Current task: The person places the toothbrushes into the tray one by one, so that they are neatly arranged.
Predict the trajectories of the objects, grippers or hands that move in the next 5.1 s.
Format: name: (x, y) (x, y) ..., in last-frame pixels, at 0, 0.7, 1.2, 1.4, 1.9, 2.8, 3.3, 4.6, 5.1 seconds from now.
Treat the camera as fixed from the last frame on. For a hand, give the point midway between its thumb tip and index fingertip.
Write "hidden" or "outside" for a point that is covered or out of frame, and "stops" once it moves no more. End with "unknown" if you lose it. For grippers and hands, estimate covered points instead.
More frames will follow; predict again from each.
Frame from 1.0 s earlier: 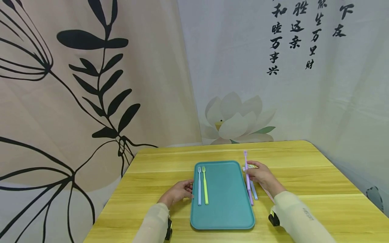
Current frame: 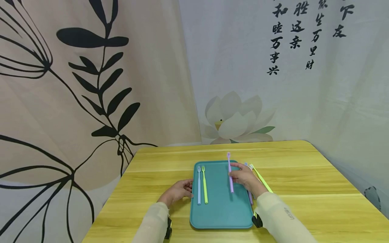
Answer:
purple toothbrush: (230, 173) (220, 176) (217, 177) (216, 178) (213, 181) (211, 182) (210, 184) stops
right hand: (226, 169) (216, 173) (213, 174) (211, 175) (208, 177) (207, 178) (207, 180) (207, 176) (209, 173)

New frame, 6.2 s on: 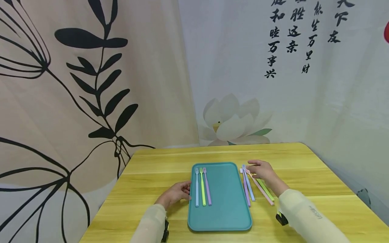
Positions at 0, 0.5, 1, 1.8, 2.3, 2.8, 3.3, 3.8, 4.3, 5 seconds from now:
lime green toothbrush: (263, 186) (263, 186) (263, 186) (262, 184) (262, 183) (262, 183) (262, 183) (262, 183) (263, 183) (261, 173)
right hand: (243, 165) (255, 170) (257, 177) (256, 180) (256, 179) (255, 180) (256, 180) (255, 178) (256, 178) (257, 169)

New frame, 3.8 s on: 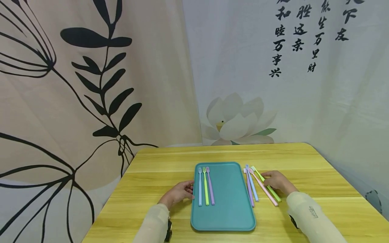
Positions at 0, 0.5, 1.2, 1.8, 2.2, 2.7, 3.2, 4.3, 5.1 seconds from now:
lime green toothbrush: (266, 184) (267, 184) (265, 174) (263, 171) (258, 170) (251, 169) (244, 169) (231, 174) (222, 179)
right hand: (259, 179) (260, 179) (261, 169) (259, 166) (254, 166) (247, 164) (241, 165) (227, 169) (218, 175)

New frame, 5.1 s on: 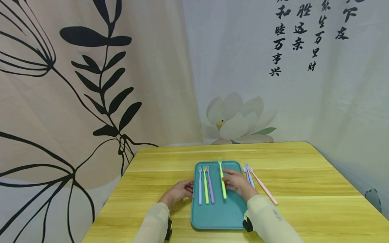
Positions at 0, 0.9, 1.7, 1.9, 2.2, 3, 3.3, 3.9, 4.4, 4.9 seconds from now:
lime green toothbrush: (222, 178) (217, 181) (216, 183) stops
right hand: (218, 174) (213, 177) (214, 178) (214, 178) (214, 179) (217, 179) (216, 179) (213, 180) (216, 178) (223, 170)

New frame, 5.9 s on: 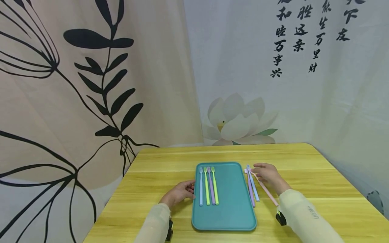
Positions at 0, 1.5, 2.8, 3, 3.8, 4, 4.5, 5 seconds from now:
pink toothbrush: (264, 188) (265, 188) (266, 187) (266, 186) (261, 178) (258, 177) (250, 176) (245, 177)
right hand: (249, 168) (259, 184) (260, 185) (261, 184) (256, 175) (252, 175) (245, 174) (240, 175)

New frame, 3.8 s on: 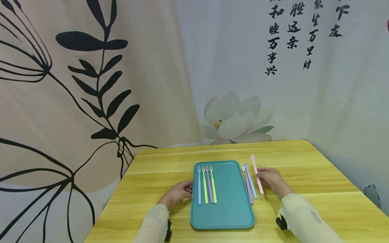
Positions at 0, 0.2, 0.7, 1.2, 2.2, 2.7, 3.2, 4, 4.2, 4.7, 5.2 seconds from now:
pink toothbrush: (258, 175) (255, 175) (247, 174) (242, 175) (230, 179) (226, 179) (225, 179) (220, 181) (220, 181) (219, 184) (219, 185)
right hand: (253, 173) (250, 173) (243, 172) (237, 173) (226, 177) (222, 177) (221, 177) (216, 179) (216, 179) (216, 181) (217, 182)

